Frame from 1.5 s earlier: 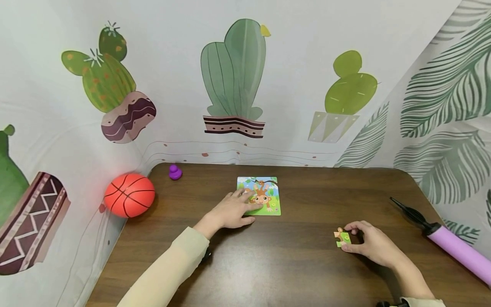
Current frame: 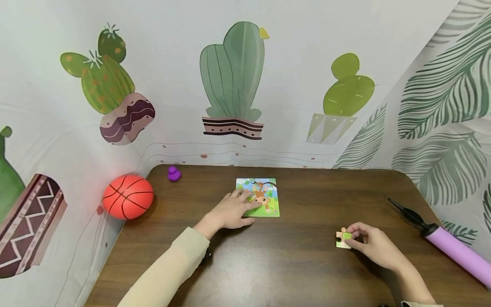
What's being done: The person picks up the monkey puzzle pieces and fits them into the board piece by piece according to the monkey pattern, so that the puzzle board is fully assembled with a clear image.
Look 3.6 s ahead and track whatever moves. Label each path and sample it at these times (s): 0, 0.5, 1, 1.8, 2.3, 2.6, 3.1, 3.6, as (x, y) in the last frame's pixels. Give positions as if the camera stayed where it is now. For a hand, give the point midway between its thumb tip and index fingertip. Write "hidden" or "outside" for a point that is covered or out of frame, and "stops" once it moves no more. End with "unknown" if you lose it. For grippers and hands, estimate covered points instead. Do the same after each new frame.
green and orange monkey puzzle piece: (344, 239) (338, 232) (302, 217) (271, 207) stops
right hand: (347, 238) (341, 227) (308, 214) (277, 202) stops

